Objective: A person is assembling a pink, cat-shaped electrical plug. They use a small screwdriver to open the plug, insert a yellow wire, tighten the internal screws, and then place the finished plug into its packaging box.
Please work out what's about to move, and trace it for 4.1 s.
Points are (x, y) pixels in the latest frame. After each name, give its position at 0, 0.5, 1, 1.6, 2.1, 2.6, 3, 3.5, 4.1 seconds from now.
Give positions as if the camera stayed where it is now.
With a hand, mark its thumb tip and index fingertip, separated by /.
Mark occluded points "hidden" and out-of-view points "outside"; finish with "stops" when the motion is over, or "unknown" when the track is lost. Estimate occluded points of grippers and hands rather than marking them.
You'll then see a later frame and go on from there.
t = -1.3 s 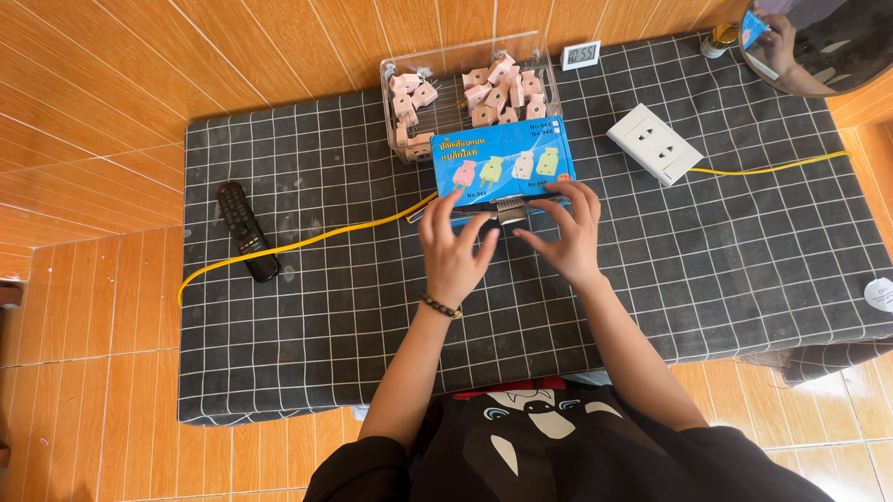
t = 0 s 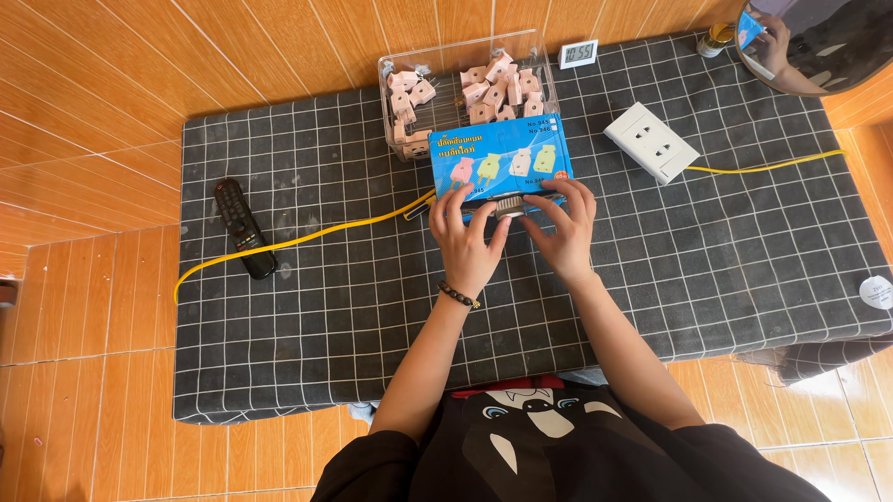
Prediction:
blue cardboard plug box: (501, 163) (501, 162) (500, 162) (501, 162) (499, 161) (501, 164) (513, 220) (506, 208) (509, 222)
left hand: (508, 217)/(494, 207) (502, 213)/(497, 202) (500, 204)/(494, 200) (493, 204)/(489, 189) (495, 198)/(495, 186) (486, 205)/(496, 191) (498, 262)/(509, 248) (491, 252)/(498, 238) (470, 316)/(433, 281)
right hand: (523, 214)/(526, 197) (521, 211)/(525, 198) (520, 201)/(524, 196) (515, 197)/(519, 184) (512, 195)/(515, 186) (528, 201)/(527, 190) (536, 261)/(537, 253) (529, 247)/(530, 241) (542, 307)/(597, 247)

